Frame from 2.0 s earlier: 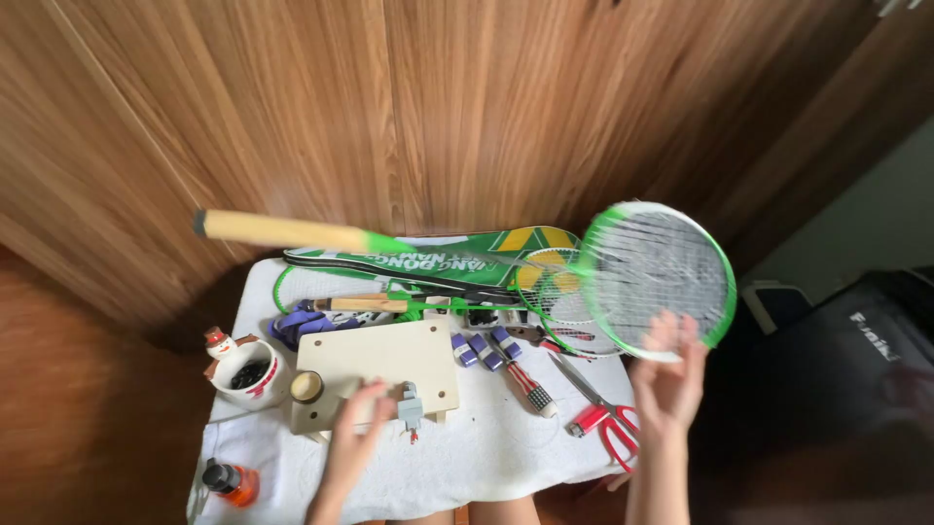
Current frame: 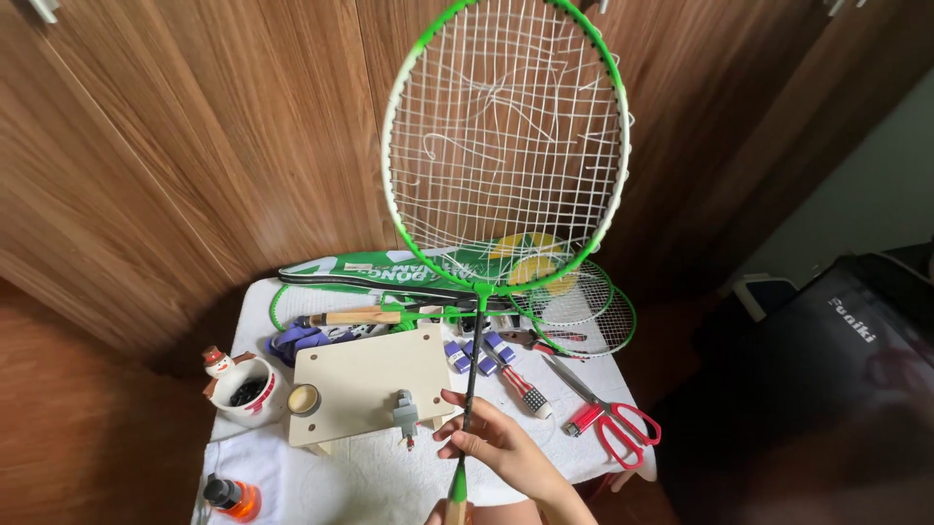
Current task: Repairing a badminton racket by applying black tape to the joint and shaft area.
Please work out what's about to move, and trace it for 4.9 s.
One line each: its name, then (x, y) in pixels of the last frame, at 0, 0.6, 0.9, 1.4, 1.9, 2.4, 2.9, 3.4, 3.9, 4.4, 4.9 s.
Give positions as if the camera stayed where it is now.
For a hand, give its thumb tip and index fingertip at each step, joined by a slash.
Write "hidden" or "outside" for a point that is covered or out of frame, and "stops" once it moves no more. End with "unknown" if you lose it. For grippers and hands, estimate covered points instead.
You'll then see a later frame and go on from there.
green and white badminton racket with broken strings: (480, 321) (496, 332) (500, 314) (476, 213) (504, 192) (535, 223) (500, 196) (440, 219) (448, 221) (488, 212) (461, 208)
right hand: (457, 436)/(442, 392) (487, 376)/(471, 352) (494, 362)/(474, 337) (449, 414)/(436, 374) (465, 400)/(457, 351) (491, 347)/(480, 330) (479, 299)/(467, 265) (431, 367)/(417, 331) (437, 373)/(418, 342) (454, 372)/(446, 366) (461, 372)/(452, 372)

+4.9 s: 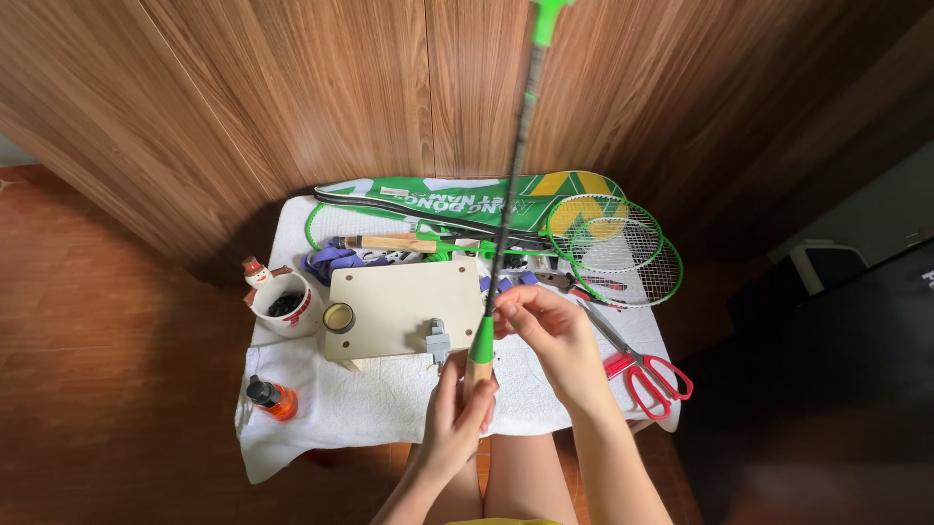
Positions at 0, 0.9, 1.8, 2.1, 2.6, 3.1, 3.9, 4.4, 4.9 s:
green and white badminton racket with broken strings: (522, 131) (523, 130) (543, 126) (551, 121) (578, 121) (589, 119) (605, 129) (600, 141) (605, 140)
left hand: (489, 380)/(487, 358) (455, 388)/(504, 409) (480, 422)/(476, 464) (507, 435)/(527, 410) (461, 422)/(514, 435) (463, 422)/(513, 443) (471, 421)/(523, 443) stops
right hand: (507, 308)/(497, 307) (506, 319)/(484, 313) (504, 338)/(483, 318) (527, 311)/(500, 278) (530, 315)/(506, 287) (523, 328)/(505, 309) (533, 326)/(518, 306) stops

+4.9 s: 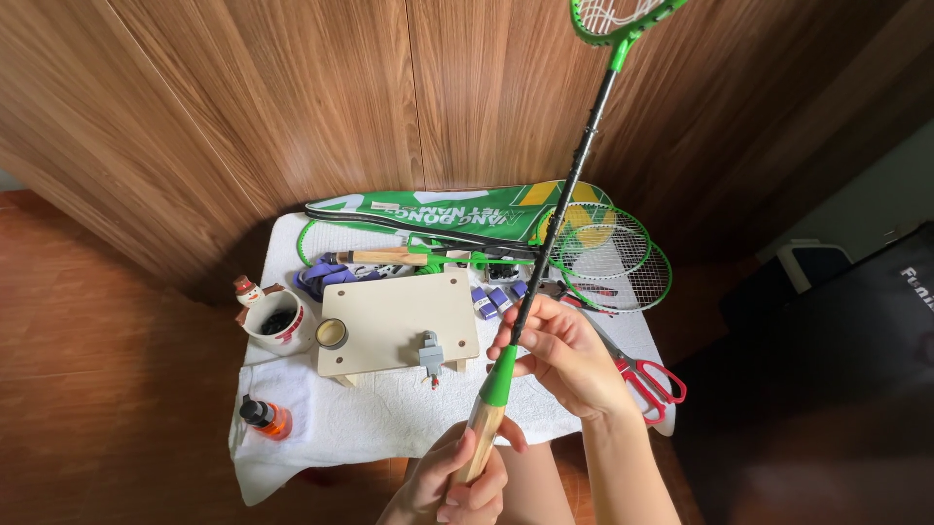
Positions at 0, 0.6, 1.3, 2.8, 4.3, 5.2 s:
green and white badminton racket with broken strings: (582, 152) (581, 160) (583, 164) (548, 155) (587, 169) (571, 186)
left hand: (460, 428)/(517, 447) (464, 426)/(521, 447) (472, 429)/(529, 448) (512, 400)/(498, 381) (509, 422)/(497, 389) (505, 408)/(489, 379)
right hand: (520, 331)/(508, 319) (527, 326)/(508, 314) (529, 326)/(518, 328) (522, 323)/(520, 323) (540, 331)/(528, 335) (539, 336)/(528, 334)

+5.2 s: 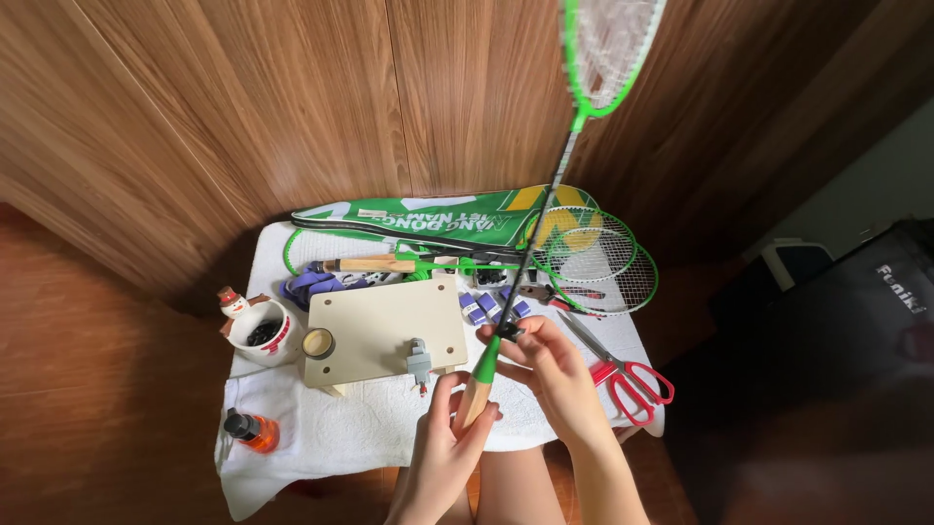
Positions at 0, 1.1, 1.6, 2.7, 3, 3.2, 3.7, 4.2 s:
green and white badminton racket with broken strings: (555, 187) (556, 181) (591, 180) (548, 185) (536, 188) (562, 197) (542, 190) (562, 187)
strip of black tape: (509, 331) (517, 337) (530, 329) (516, 329) (511, 331) (516, 336) (519, 329) (526, 329)
left hand: (494, 408)/(478, 380) (496, 407)/(490, 364) (502, 407)/(489, 363) (510, 409)/(498, 387) (503, 409)/(494, 386) (503, 411)/(492, 387) (514, 416)/(507, 372) (513, 422)/(516, 389)
right hand: (526, 336)/(515, 335) (514, 346)/(517, 355) (520, 350)/(549, 304) (524, 333)/(519, 330) (525, 337)/(518, 337) (527, 337)/(519, 337) (530, 332)/(522, 330) (536, 326)/(532, 329)

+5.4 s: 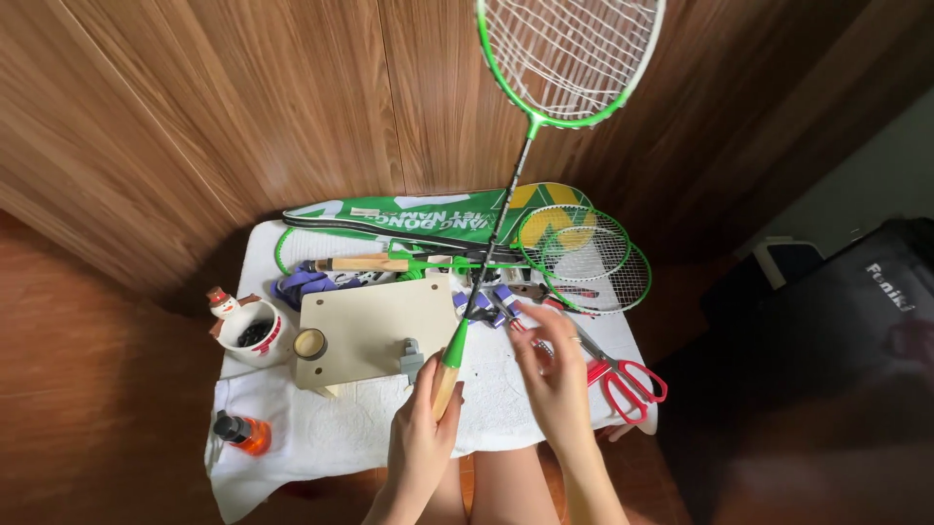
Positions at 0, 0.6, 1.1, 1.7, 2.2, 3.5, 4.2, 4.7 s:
green and white badminton racket with broken strings: (512, 187) (532, 193) (539, 194) (472, 188) (489, 171) (497, 182) (489, 192) (499, 187)
strip of black tape: hidden (487, 320) (488, 335) (471, 338) (472, 315) (482, 321) (481, 339) (495, 326)
left hand: (458, 390)/(439, 354) (471, 405)/(462, 373) (471, 395)/(452, 359) (466, 398)/(460, 383) (475, 397)/(477, 375) (488, 396)/(478, 383) (498, 411)/(498, 370) (503, 390)/(498, 394)
right hand: (514, 335)/(521, 302) (491, 326)/(489, 317) (500, 337)/(494, 336) (496, 340)/(492, 344) (520, 326)/(521, 296) (490, 331)/(499, 295) (502, 334)/(512, 319) (511, 330)/(528, 329)

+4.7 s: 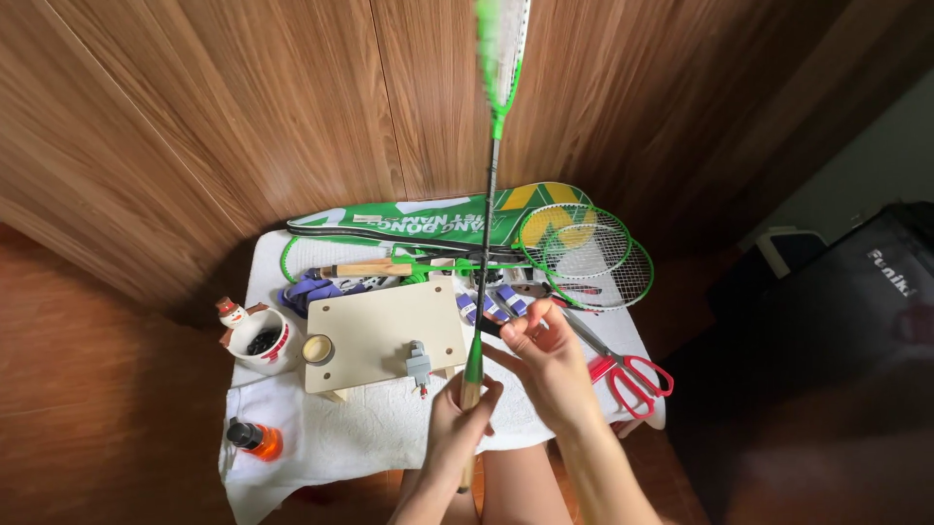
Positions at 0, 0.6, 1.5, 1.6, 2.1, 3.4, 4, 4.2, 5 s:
green and white badminton racket with broken strings: (492, 190) (457, 197) (489, 201) (490, 197) (495, 191) (498, 192) (499, 195) (521, 191) (505, 193)
strip of black tape: (492, 327) (488, 331) (492, 310) (490, 315) (484, 309) (497, 309) (491, 321) stops
left hand: (502, 390)/(497, 395) (502, 390)/(503, 387) (502, 368)/(495, 377) (501, 368)/(491, 379) (491, 374)/(484, 378) (497, 385)/(489, 361) (495, 368)/(484, 347) (499, 382)/(495, 357) (490, 373)/(488, 395)
right hand: (507, 331)/(524, 329) (506, 330)/(520, 326) (501, 326)/(504, 305) (491, 331)/(500, 301) (493, 330)/(490, 300) (499, 319)/(518, 288) (506, 326)/(525, 305) (516, 327)/(535, 307) (517, 329)/(538, 328)

